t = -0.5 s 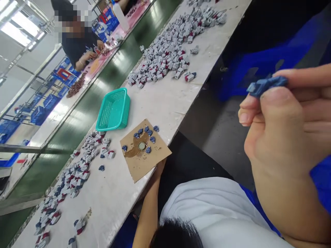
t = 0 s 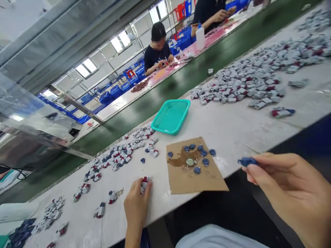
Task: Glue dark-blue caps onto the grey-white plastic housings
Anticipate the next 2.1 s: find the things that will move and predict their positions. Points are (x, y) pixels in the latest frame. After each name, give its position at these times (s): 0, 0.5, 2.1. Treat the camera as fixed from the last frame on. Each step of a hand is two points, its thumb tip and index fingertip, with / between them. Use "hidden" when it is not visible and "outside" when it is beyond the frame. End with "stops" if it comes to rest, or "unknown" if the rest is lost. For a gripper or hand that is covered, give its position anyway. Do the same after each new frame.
grey-white plastic housing: (144, 185) (150, 184) (163, 196)
dark-blue plastic cap: (247, 162) hidden (160, 184)
left hand: (145, 185)/(143, 183) (148, 181)/(155, 182) (145, 182)/(166, 203)

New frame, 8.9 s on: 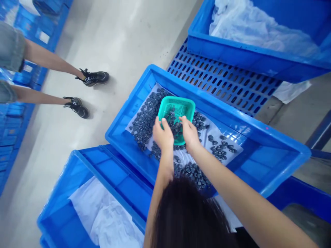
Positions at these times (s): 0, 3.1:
left hand: (160, 120)/(161, 117) (175, 161)/(179, 159)
right hand: (184, 116)/(180, 119) (181, 158)/(177, 160)

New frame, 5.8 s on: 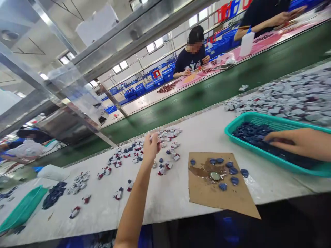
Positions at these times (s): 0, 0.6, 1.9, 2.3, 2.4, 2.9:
grey-white plastic housing: hidden (160, 185) (180, 176) (184, 179) (186, 181) (188, 184)
dark-blue plastic cap: hidden hidden hidden (200, 178) (199, 180) (197, 185)
left hand: (156, 128)/(157, 135) (162, 176)/(163, 182) (182, 176)/(180, 173) (186, 181)/(185, 177) (187, 183)/(185, 177) (191, 185)/(187, 181)
right hand: (274, 119)/(267, 132) (267, 134)/(272, 138) unknown

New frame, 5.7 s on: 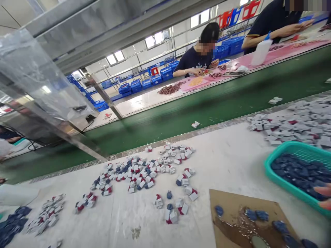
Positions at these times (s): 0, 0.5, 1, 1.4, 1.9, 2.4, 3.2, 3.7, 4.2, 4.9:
grey-white plastic housing: (195, 125) (195, 125) (192, 156) (187, 202) outside (207, 247) outside outside outside outside
dark-blue plastic cap: hidden hidden hidden outside (276, 238) (273, 236) (276, 243) (272, 247) (259, 244) outside

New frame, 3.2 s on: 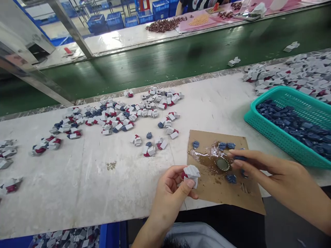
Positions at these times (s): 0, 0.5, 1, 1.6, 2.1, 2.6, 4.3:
grey-white plastic housing: (191, 175) (192, 176) (196, 181) (206, 190) (209, 192) (205, 199) hidden
dark-blue plastic cap: (238, 158) (232, 163) (220, 163) (227, 194) (222, 193) (214, 204) hidden
left hand: (195, 178)/(193, 171) (196, 180)/(191, 172) (203, 187)/(193, 174) (218, 204)/(204, 184) (224, 206)/(209, 191) (199, 178)/(207, 196) (186, 73)/(182, 68)
right hand: (237, 164)/(229, 156) (232, 168)/(232, 166) (224, 165)/(229, 171) (222, 196)/(229, 192) (216, 199)/(222, 201) (234, 159)/(198, 160) (290, 127)/(282, 126)

